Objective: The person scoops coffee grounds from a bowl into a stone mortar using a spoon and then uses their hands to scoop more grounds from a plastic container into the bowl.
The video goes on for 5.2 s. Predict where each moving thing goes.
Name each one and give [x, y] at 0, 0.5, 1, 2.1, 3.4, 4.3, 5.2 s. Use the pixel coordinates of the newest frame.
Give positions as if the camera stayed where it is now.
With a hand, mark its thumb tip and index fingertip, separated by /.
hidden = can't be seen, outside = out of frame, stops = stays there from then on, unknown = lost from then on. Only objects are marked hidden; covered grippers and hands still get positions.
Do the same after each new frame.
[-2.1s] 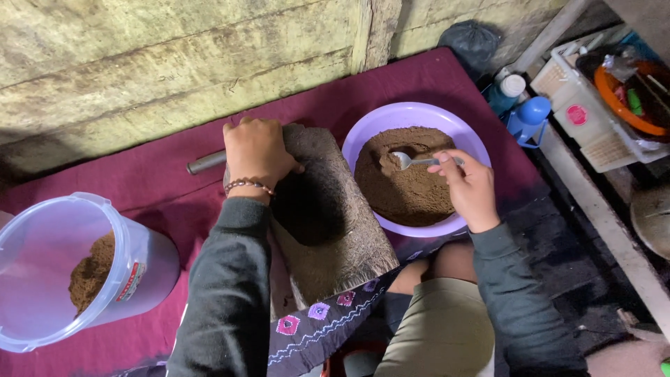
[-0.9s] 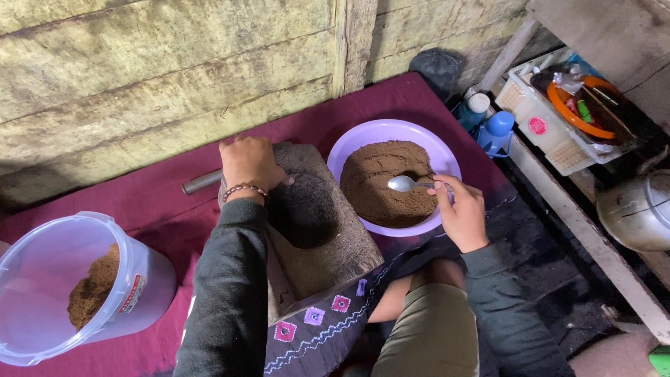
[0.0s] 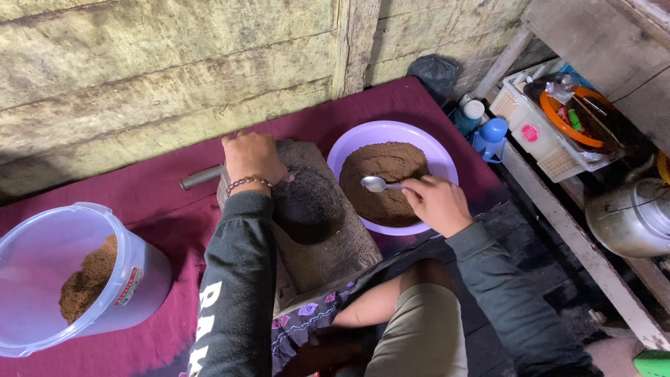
metal spoon: [392, 186] [396, 182] [397, 181] [395, 159] hidden hidden [326, 213]
left hand: [271, 164]/[269, 158] [271, 165]/[268, 156] [272, 165]/[268, 156] [271, 162]/[271, 155] [292, 176]/[268, 154] stops
right hand: [407, 191]/[405, 189] [414, 195]/[405, 192] [413, 194]/[402, 191] [413, 175]/[404, 157] [323, 192]/[316, 193] [345, 202]/[334, 217] [336, 195]/[330, 208]

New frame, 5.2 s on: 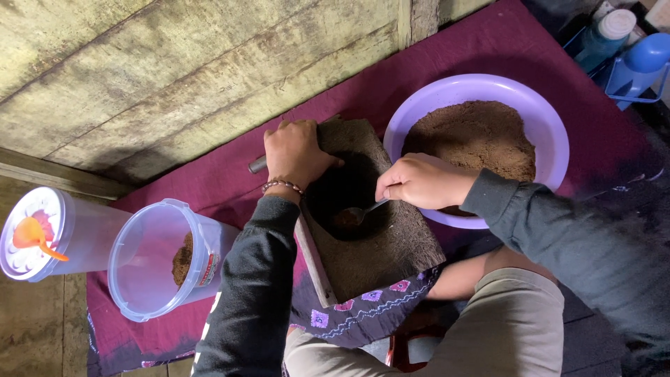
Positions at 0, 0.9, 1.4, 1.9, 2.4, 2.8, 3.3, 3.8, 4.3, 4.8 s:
metal spoon: [375, 206] [423, 148] [474, 152] [465, 139] [454, 168] [497, 137] [493, 146] [376, 179] hidden hidden
right hand: [385, 186]/[380, 200] [455, 129]/[435, 135] [497, 139]/[486, 146] [494, 144]/[483, 138] [480, 165]/[468, 166] [524, 136]/[515, 138] [534, 148]/[510, 141] [414, 189]/[391, 178] [366, 188]/[356, 192] [361, 177]/[349, 181]

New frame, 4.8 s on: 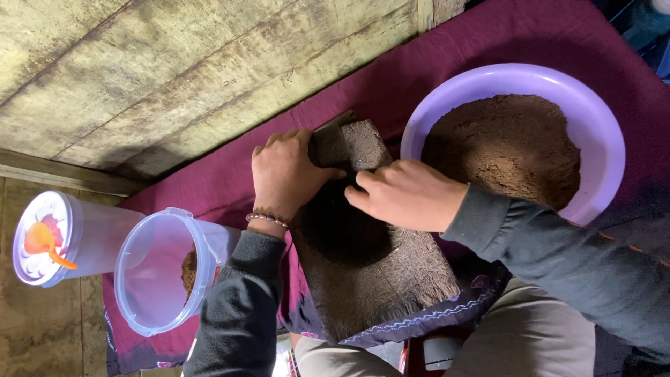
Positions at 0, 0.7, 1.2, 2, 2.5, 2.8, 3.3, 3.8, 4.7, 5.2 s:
metal spoon: hidden hidden [382, 235] [384, 221] [458, 163] [510, 154] [506, 159] [493, 187] [511, 187] [547, 131]
right hand: [375, 192]/[360, 195] [392, 216]/[387, 212] [403, 227]/[400, 237] [404, 206]/[409, 219] [497, 148]/[485, 164] [543, 143]/[543, 151] [534, 169]/[532, 163] [518, 185]/[510, 192] [541, 184]/[531, 192] [584, 134]/[582, 134]

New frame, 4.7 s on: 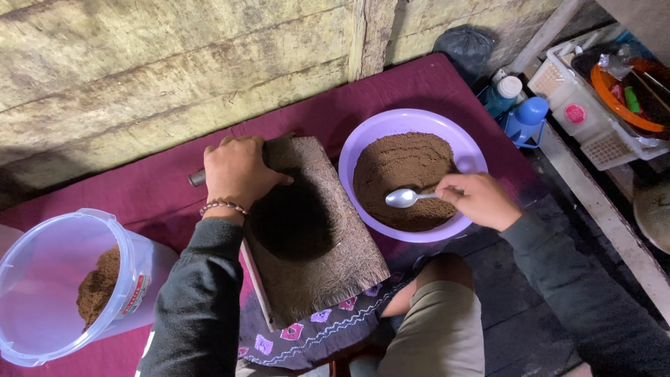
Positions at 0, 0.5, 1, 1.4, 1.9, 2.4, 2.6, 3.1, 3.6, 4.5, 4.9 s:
metal spoon: [423, 196] [444, 154] [319, 199] [320, 211] [320, 225] [320, 240] [321, 237] [408, 173] [440, 161] [451, 155] [335, 201]
right hand: [442, 193]/[436, 200] [466, 156]/[465, 157] [343, 215]/[336, 208] [335, 227]/[347, 240] [327, 228]/[327, 239] [331, 225]/[327, 231] [335, 219]/[332, 224] [430, 171]/[424, 170] [460, 177]/[454, 172] [477, 162]/[470, 161] [357, 201]/[342, 203]

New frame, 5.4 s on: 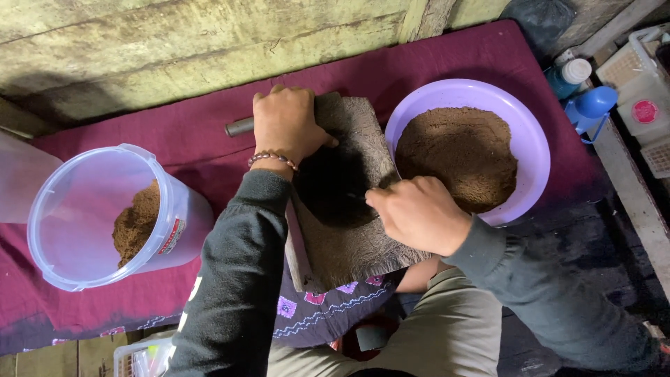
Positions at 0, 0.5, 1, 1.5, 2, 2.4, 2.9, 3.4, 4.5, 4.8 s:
metal spoon: [359, 196] [362, 187] [352, 193] [343, 199] [355, 212] [366, 205] [479, 156] [475, 157] hidden hidden
right hand: [389, 201]/[378, 203] [389, 188]/[380, 190] [369, 176]/[352, 179] [362, 206]/[358, 205] [378, 202]/[369, 213] [392, 190]/[379, 198] [501, 156]/[498, 154] [498, 165]/[495, 160] [369, 184]/[353, 177] [379, 181]/[357, 180]

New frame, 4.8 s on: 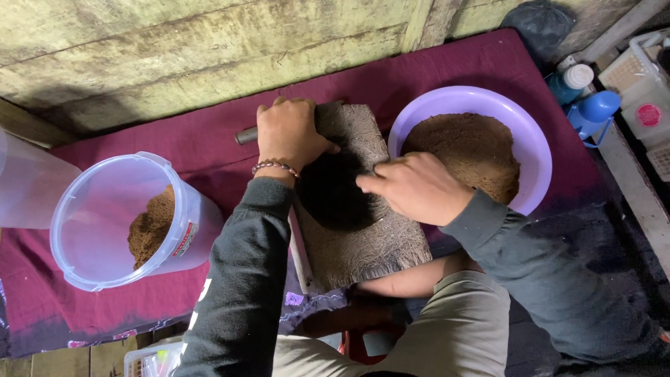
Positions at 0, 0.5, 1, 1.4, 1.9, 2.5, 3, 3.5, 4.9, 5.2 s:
metal spoon: hidden [360, 171] [356, 200] [366, 211] [421, 167] [461, 158] [453, 164] [497, 147] [362, 160] [376, 191]
left hand: [333, 150]/[310, 119] [335, 148]/[312, 119] [336, 149]/[312, 119] [335, 150]/[310, 120] [333, 150]/[309, 118] [334, 151]/[308, 114] [334, 152]/[307, 114] [339, 152]/[303, 123] [328, 136]/[323, 121] [329, 138]/[325, 120]
right hand: [383, 184]/[362, 184] [392, 178]/[372, 174] [375, 197]/[367, 204] [387, 198]/[378, 205] [460, 161]/[443, 164] [481, 163]/[477, 159] [474, 164]/[468, 165] [521, 148]/[515, 147] [397, 176]/[378, 166] [400, 190]/[385, 186]

